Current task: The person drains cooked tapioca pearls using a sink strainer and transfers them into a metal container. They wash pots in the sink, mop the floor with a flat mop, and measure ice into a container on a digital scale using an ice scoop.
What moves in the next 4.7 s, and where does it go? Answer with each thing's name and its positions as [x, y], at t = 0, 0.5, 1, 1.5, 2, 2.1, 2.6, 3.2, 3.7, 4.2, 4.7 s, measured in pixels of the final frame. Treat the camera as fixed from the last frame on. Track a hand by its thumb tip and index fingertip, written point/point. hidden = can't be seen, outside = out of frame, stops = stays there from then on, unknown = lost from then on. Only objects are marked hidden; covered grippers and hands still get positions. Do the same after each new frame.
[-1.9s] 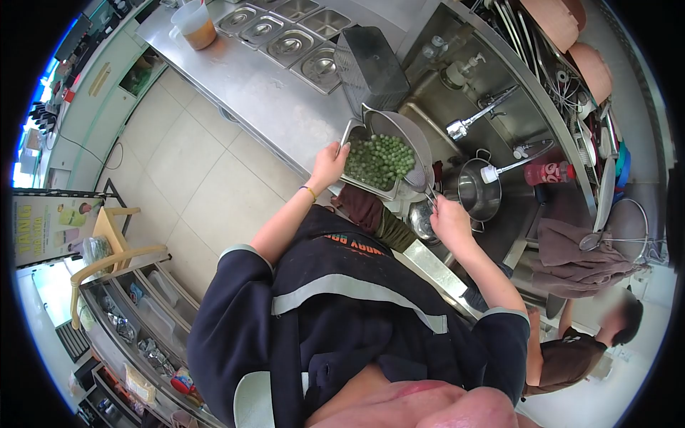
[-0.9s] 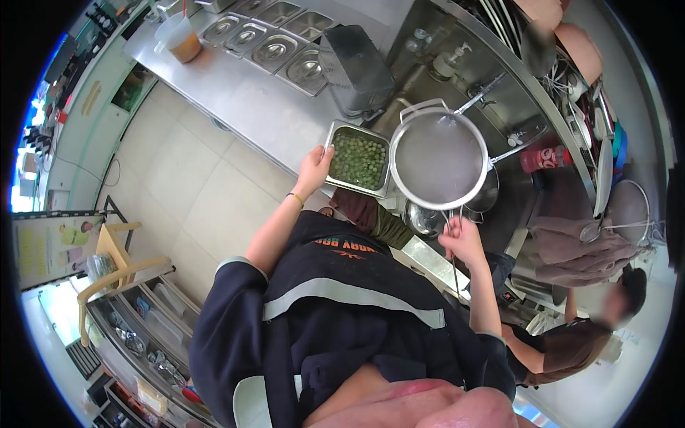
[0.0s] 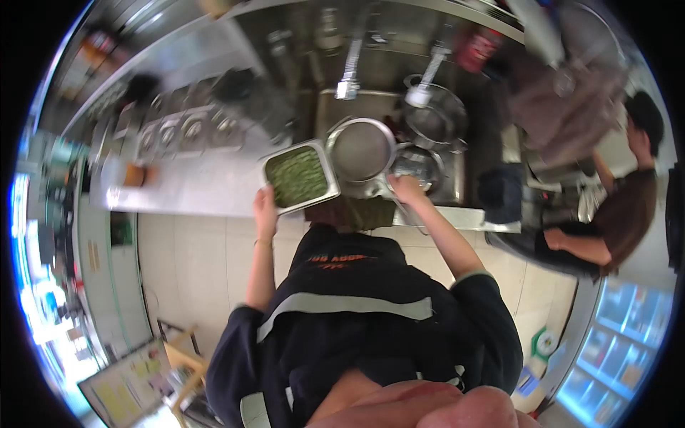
square metal container of green pearls: [299, 177] [296, 178] [251, 183] [207, 182] stops
dark translucent blender jar: [257, 104] [257, 104] [257, 104] [257, 104] [256, 103] [252, 102] [216, 286] [169, 253] [154, 230] [163, 191] hidden
left hand: [269, 188]/[274, 188] [265, 186]/[272, 196] [222, 193]/[232, 194] [180, 184]/[190, 187] [167, 191]/[179, 199] [164, 202]/[175, 208] [197, 280]/[206, 281] [208, 352]/[216, 355] [220, 351]/[227, 353] [223, 350]/[230, 352] [172, 294]/[175, 299]
right hand: [389, 178]/[398, 188] [330, 178]/[334, 186] [276, 184]/[284, 191] [224, 183]/[228, 184] [291, 110]/[289, 118] [288, 112]/[287, 120] [257, 309]/[265, 311] [176, 267]/[177, 266] [151, 240]/[154, 240] [159, 211]/[164, 200] [209, 309]/[212, 308]

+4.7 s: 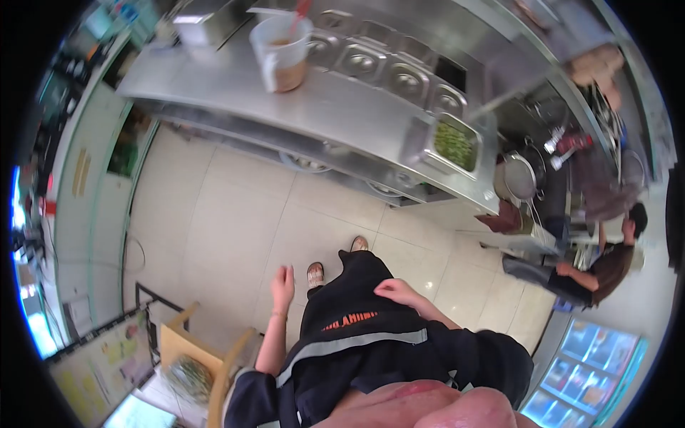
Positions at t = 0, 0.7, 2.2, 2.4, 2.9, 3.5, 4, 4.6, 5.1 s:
square metal container of green pearls: [453, 146] [455, 146] [456, 70] stops
dark maroon cloth: [501, 219] [501, 219] [501, 219] [501, 219] [501, 219] [539, 194] [488, 192] [522, 199] [533, 200]
left hand: [291, 267]/[290, 276] [450, 111]/[441, 112] [445, 60]/[436, 63] [439, 64]/[429, 66] [445, 68]/[432, 72] [502, 127]/[493, 132] [475, 105]/[466, 116] [535, 187]/[526, 185] [549, 212]/[541, 222]
right hand: [377, 292]/[377, 291] [471, 170]/[461, 173] [471, 74]/[466, 78] [469, 75]/[466, 77] [506, 143]/[503, 148] [545, 189]/[542, 197] [485, 193]/[483, 199] [529, 204]/[532, 207] [546, 212]/[540, 215]

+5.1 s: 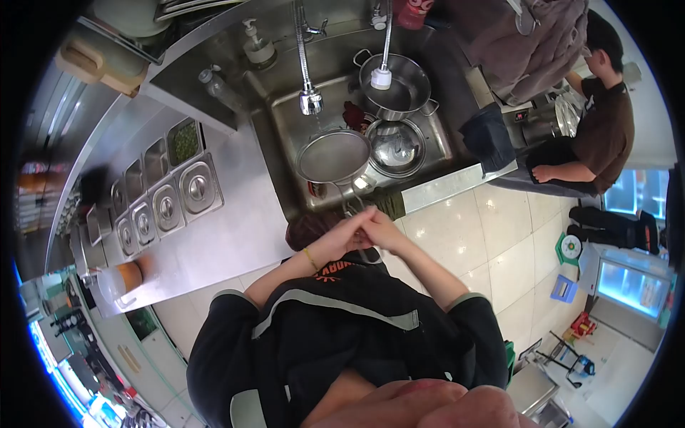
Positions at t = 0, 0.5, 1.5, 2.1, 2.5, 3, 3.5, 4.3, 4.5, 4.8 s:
round mesh strainer: [334, 157] [275, 128] [273, 124] [271, 119] [274, 114] [292, 115] stops
clear plastic pitcher: [351, 177] [351, 177] [359, 157] [370, 134] hidden hidden hidden hidden hidden hidden
flexible faucet with white nozzle: [381, 78] [381, 78] [381, 78] [381, 78] [381, 78] [381, 69] [395, 62] stops
left hand: [366, 212]/[375, 223] [288, 182]/[293, 170] [305, 177]/[309, 160] [307, 166]/[310, 155] [313, 165]/[313, 150] [323, 171]/[298, 165] [354, 178]/[344, 166] [404, 134]/[399, 138] stops
right hand: [357, 219]/[356, 223] [376, 194]/[380, 173] [335, 140]/[350, 138] [317, 116]/[324, 116] [332, 131]/[336, 124] [365, 69]/[389, 39] [407, 24]/[393, 21] [392, 76]/[399, 61] [394, 80]/[404, 68] [386, 71]/[383, 75]

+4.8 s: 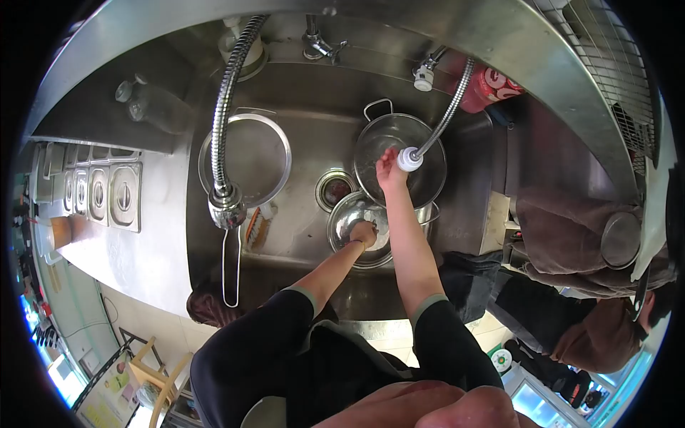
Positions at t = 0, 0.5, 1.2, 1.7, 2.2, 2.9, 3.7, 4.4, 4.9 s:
steel pot lid: [364, 228] [297, 222] stops
two-handled steel pot: [399, 162] [399, 162] [399, 167] [394, 186] [406, 204] [406, 204] [404, 202] [389, 261] [384, 294]
steel wool scourer: hidden hidden hidden [370, 99] [365, 130] stops
left hand: [377, 231]/[371, 230] [343, 220]/[340, 217] [388, 134]/[389, 141] [392, 95]/[387, 95] [382, 163]/[398, 167] [408, 108]/[390, 98] [366, 153]/[362, 148] [312, 272]/[312, 265] [288, 293]/[289, 292]
right hand: [398, 147]/[392, 149] [423, 152]/[409, 144] [438, 212]/[445, 224] [420, 243]/[413, 238] [407, 169]/[390, 153] [396, 217]/[400, 206] [451, 242]/[442, 249] [438, 294]/[449, 302] [435, 337]/[444, 340]

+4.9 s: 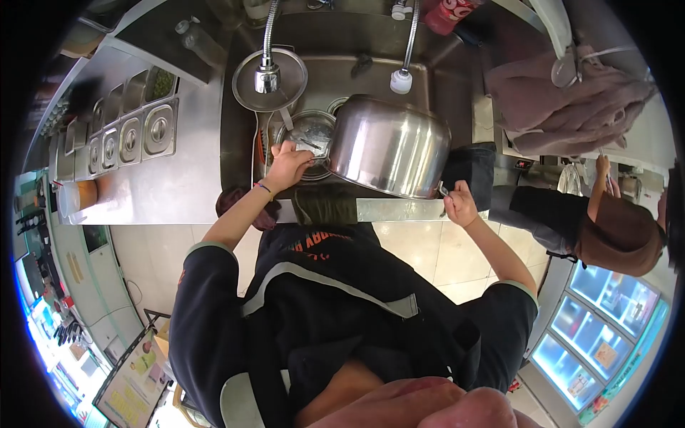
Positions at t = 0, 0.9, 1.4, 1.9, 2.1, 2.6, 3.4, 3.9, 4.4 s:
two-handled steel pot: [389, 148] [452, 264] [494, 380] [507, 380] [525, 368] [567, 325] [621, 251] [630, 225] [632, 202]
left hand: [309, 165]/[310, 161] [358, 200]/[362, 193] [448, 269]/[441, 264] [481, 256]/[475, 250] [532, 265]/[529, 258] [541, 271]/[539, 266] [575, 254]/[573, 252] [575, 246]/[572, 248] [595, 231]/[592, 231]
right hand: [443, 198]/[452, 203] [522, 276]/[504, 282] [497, 385]/[492, 385] [508, 400]/[504, 398] [527, 389]/[524, 386] [568, 333]/[567, 332] [630, 254]/[629, 254] [638, 228]/[638, 227] [629, 213]/[629, 212]

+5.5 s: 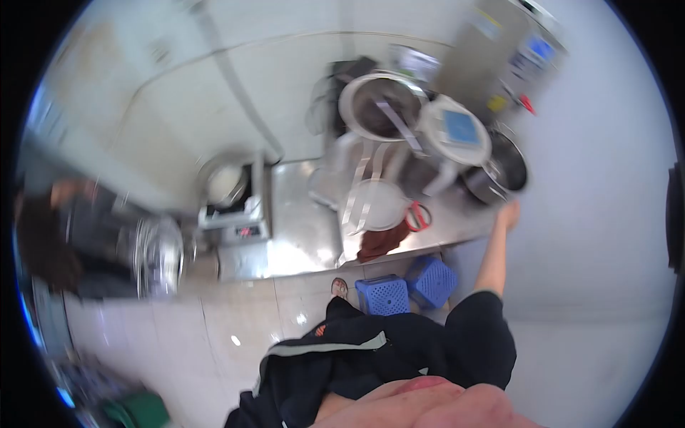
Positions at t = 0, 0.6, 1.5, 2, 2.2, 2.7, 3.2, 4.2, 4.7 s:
flat mop with blue grips: outside outside outside outside outside outside outside outside [178, 409]
left hand: [271, 344]/[273, 344] outside outside outside outside outside outside outside [162, 426]/[160, 424]
right hand: [515, 201]/[516, 204] [241, 363]/[241, 355] outside unknown

